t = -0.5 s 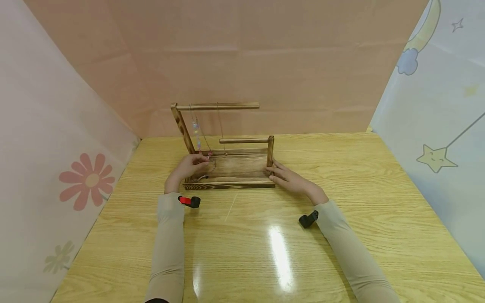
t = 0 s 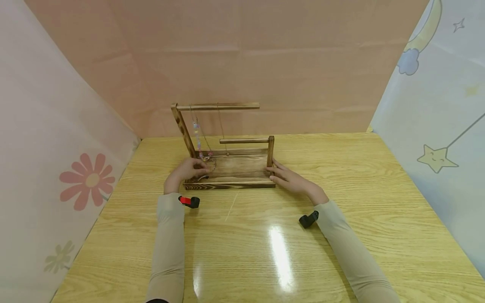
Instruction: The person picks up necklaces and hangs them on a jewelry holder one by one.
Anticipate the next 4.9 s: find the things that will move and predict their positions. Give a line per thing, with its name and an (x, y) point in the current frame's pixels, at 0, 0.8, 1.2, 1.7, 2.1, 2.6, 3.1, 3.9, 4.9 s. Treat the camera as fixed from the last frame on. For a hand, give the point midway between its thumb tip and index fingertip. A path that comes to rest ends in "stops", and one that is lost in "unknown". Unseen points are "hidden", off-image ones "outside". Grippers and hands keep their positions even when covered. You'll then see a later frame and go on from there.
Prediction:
thin chain necklace: (202, 178) (204, 177) (205, 177) (205, 177) (206, 177) (206, 176) (205, 174) (207, 171) (209, 169)
left hand: (211, 171) (207, 178) (207, 178) (207, 180) (209, 178) (210, 174) (209, 170) (210, 164) (214, 159)

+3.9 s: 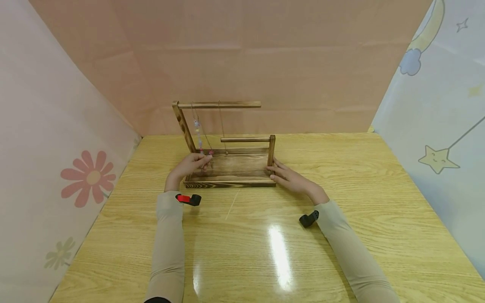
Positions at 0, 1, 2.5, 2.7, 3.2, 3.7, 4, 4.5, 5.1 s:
thin chain necklace: (208, 169) (210, 168) (213, 159) (214, 158) (212, 153) (210, 150) (211, 149) (210, 146) (213, 143)
left hand: (211, 163) (214, 157) (215, 148) (216, 147) (213, 141) (211, 135) (211, 133) (211, 129) (213, 126)

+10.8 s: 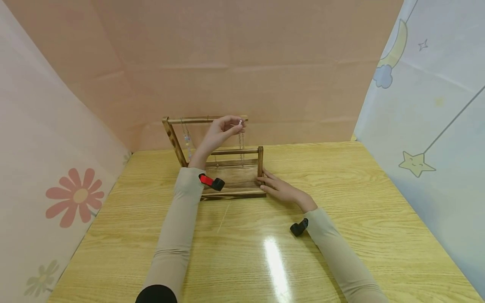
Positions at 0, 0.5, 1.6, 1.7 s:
thin chain necklace: (242, 143) (244, 143) (250, 139) (251, 139)
left hand: (246, 124) (250, 124) (256, 119) (256, 118)

